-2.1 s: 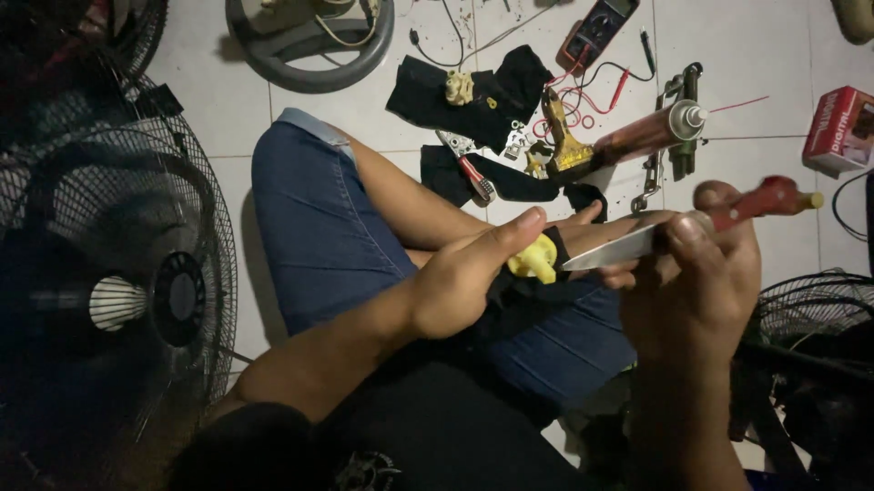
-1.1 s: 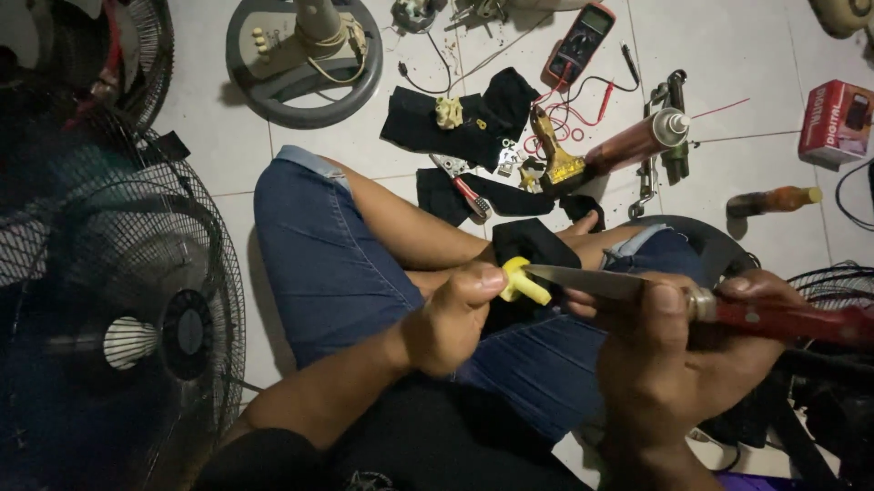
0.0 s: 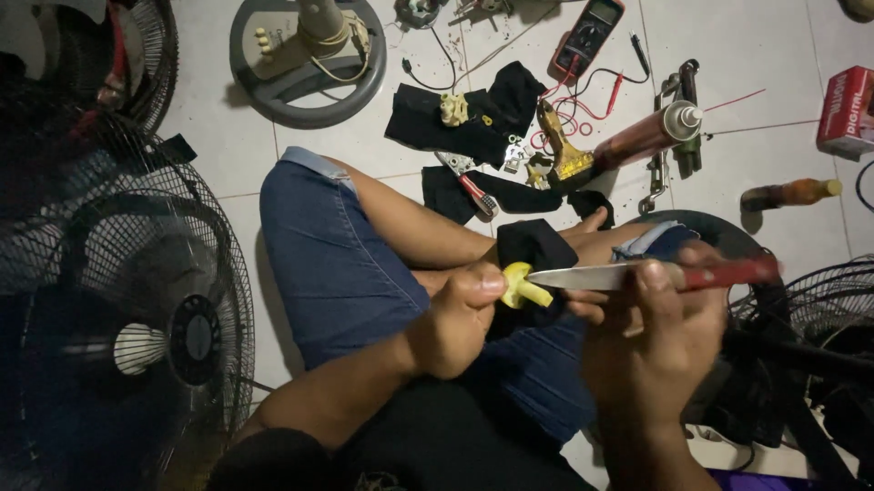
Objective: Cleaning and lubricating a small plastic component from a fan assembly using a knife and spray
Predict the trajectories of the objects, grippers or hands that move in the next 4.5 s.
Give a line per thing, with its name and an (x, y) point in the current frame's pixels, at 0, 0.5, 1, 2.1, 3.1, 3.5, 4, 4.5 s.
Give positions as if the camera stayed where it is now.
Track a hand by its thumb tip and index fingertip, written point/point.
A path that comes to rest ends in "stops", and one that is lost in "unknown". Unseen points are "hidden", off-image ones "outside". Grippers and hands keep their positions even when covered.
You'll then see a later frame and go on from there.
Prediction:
red-handled knife: (653, 276) (663, 283) (671, 276) (619, 109) (506, 129) (582, 113) (601, 204) (572, 205)
small yellow plastic gear with shaft: (523, 286) (528, 288) (528, 283) (429, 193) (426, 185) (428, 176) (460, 177) (494, 179)
black wiping cloth: (530, 262) (530, 264) (532, 263) (455, 213) (448, 202) (451, 197) (479, 204) (480, 168)
left hand: (498, 290)/(491, 290) (508, 297)/(503, 295) (514, 295)/(504, 286) (436, 160)/(444, 183) (427, 160)/(441, 182) (420, 147)/(436, 159) (434, 154)/(471, 164) (490, 173)/(493, 171)
right hand: (661, 273)/(681, 250) (661, 275)/(684, 253) (662, 268)/(701, 243) (592, 99)/(608, 99) (505, 135)/(498, 117) (560, 116)/(574, 102) (553, 211)/(572, 212) (493, 201)/(538, 229)

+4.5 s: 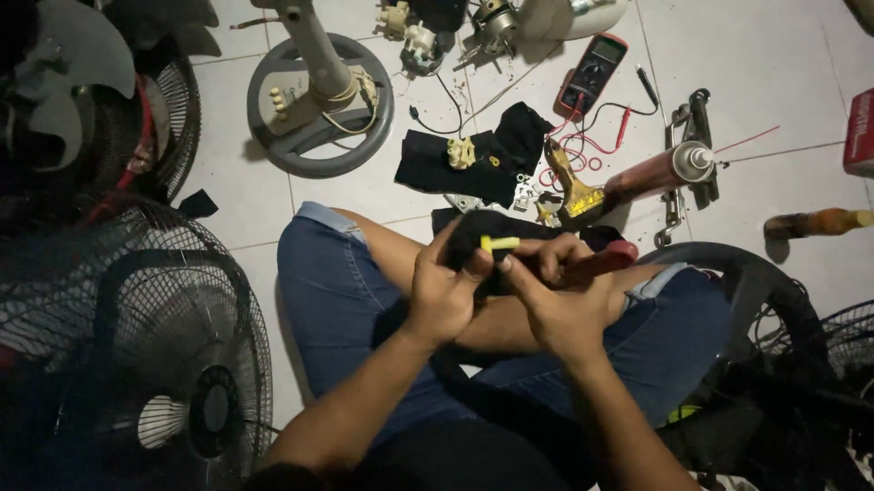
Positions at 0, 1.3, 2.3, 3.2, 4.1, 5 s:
red-handled knife: (580, 266) (590, 286) (587, 309) (578, 309) (553, 325) (622, 280)
small yellow plastic gear with shaft: (497, 244) (519, 272) (533, 267) (518, 266) (517, 260) (539, 245)
black wiping cloth: (481, 239) (493, 262) (501, 246) (490, 247) (494, 239) (497, 266)
left hand: (489, 246)/(495, 239) (526, 284)/(518, 244) (506, 276)/(504, 232) (504, 254)/(514, 269) (505, 253)/(512, 273) (467, 269)/(492, 236)
right hand: (500, 262)/(546, 290) (525, 271)/(566, 291) (512, 280)/(558, 299) (517, 275)/(549, 297) (513, 268)/(532, 285) (535, 264)/(585, 281)

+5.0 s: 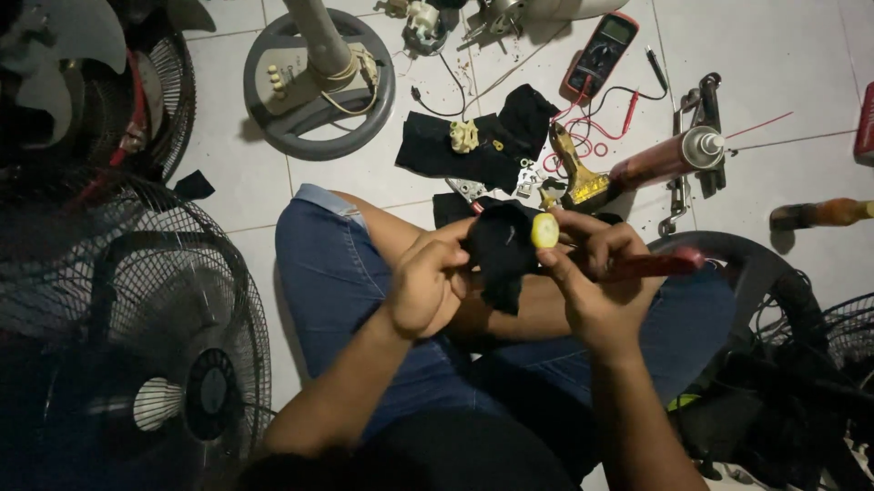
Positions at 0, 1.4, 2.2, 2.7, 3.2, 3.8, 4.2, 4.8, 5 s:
red-handled knife: (631, 267) (601, 298) (551, 163) (510, 213) hidden hidden hidden hidden hidden
small yellow plastic gear with shaft: (545, 230) hidden (433, 205) (414, 218) (456, 211) (505, 202) hidden hidden hidden
black wiping cloth: (501, 252) (508, 254) (442, 244) (437, 217) (507, 222) (527, 246) (551, 231) (542, 222) (545, 234)
left hand: (471, 255)/(497, 221) (511, 254)/(513, 231) (412, 203)/(432, 193) (403, 204)/(428, 186) (495, 207)/(508, 191) (491, 167)/(501, 214) (531, 165)/(564, 188) (542, 214)/(544, 163) (555, 225)/(560, 169)
right hand: (541, 251)/(592, 268) (516, 262)/(554, 284) (546, 186)/(556, 176) (524, 217)/(524, 221) (517, 226)/(519, 213) (539, 217)/(547, 192) (589, 219)/(570, 197) (539, 211)/(545, 187) (538, 224)/(533, 209)

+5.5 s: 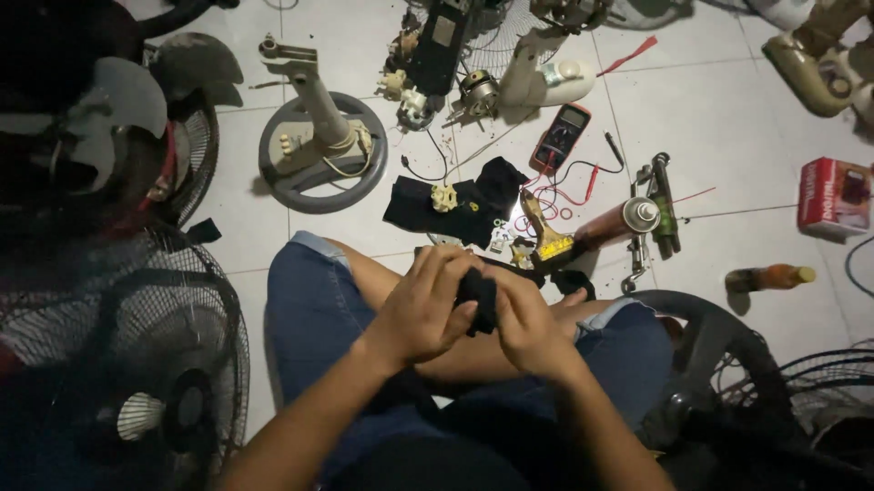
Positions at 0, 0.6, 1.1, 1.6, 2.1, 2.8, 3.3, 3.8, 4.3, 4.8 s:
small yellow plastic gear with shaft: hidden hidden (436, 309) (475, 332) (475, 349) (464, 334) (536, 309) (551, 273) (488, 226) hidden
black wiping cloth: (477, 297) (496, 318) (447, 327) (441, 345) (461, 363) (439, 339) (447, 339) (443, 385) (466, 399) (456, 361)
left hand: (481, 308)/(483, 256) (466, 314)/(491, 292) (396, 277)/(459, 279) (397, 281)/(426, 331) (453, 361)/(468, 282) (429, 310)/(451, 316) (443, 309)/(448, 313) (463, 344)/(462, 328) (458, 351)/(455, 343) (486, 379)/(482, 377)
right hand: (499, 286)/(474, 297) (511, 308)/(493, 313) (528, 320)/(530, 288) (499, 331)/(500, 328) (489, 354)/(495, 346) (482, 341)/(480, 344) (550, 307)/(562, 295) (567, 266)/(567, 263) (491, 234)/(493, 226) (457, 223)/(461, 184)

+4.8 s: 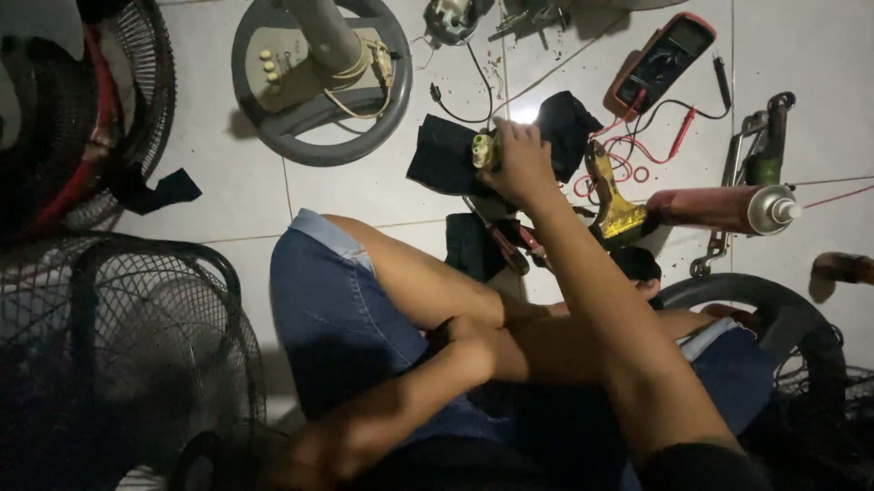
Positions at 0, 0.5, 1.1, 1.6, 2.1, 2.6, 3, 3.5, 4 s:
black wiping cloth: (484, 362) (485, 331) (586, 376) outside outside (564, 392) (543, 346) (509, 167) (467, 140)
cream plastic gearbox housing: (486, 150) (530, 174) outside outside outside outside outside (567, 187) (478, 116)
red spray can with straw: (720, 209) (720, 209) (720, 209) (720, 209) (720, 209) (720, 209) (720, 209) (692, 200) (698, 192)
left hand: (498, 348)/(491, 341) (501, 289)/(517, 293) (647, 441)/(655, 304) outside outside (634, 430)/(660, 348) (628, 369)/(635, 274) (550, 175)/(563, 103) (493, 149)/(467, 83)
right hand: (486, 177)/(496, 124) (508, 202)/(530, 145) (671, 438)/(691, 329) outside/(669, 367) (716, 486)/(643, 375) (761, 436)/(748, 427) outside/(860, 464) (705, 169)/(792, 177) (719, 176)/(793, 182)

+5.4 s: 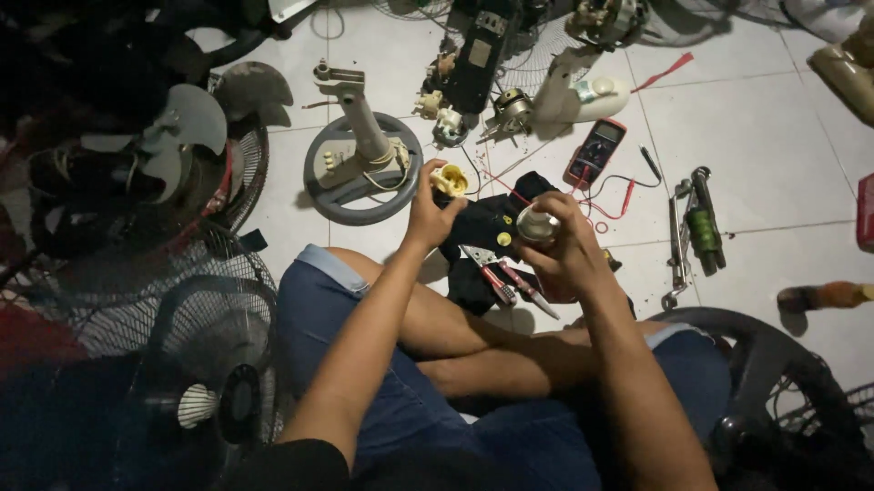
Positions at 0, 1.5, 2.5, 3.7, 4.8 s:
black wiping cloth: (441, 198) (440, 207) (434, 206) (432, 212) (443, 220)
cream plastic gearbox housing: (449, 180) (451, 191) (444, 190) (444, 200) (458, 211)
red spray can with straw: (549, 255) (518, 270) (510, 268) (525, 266) (520, 276)
left hand: (465, 201)/(443, 163) (463, 212)/(448, 171) (454, 210)/(439, 170) (457, 216)/(439, 187) (463, 234)/(456, 195)
right hand: (512, 247)/(536, 208) (487, 256)/(498, 220) (480, 259)/(491, 222) (495, 251)/(512, 211) (488, 261)/(499, 223)

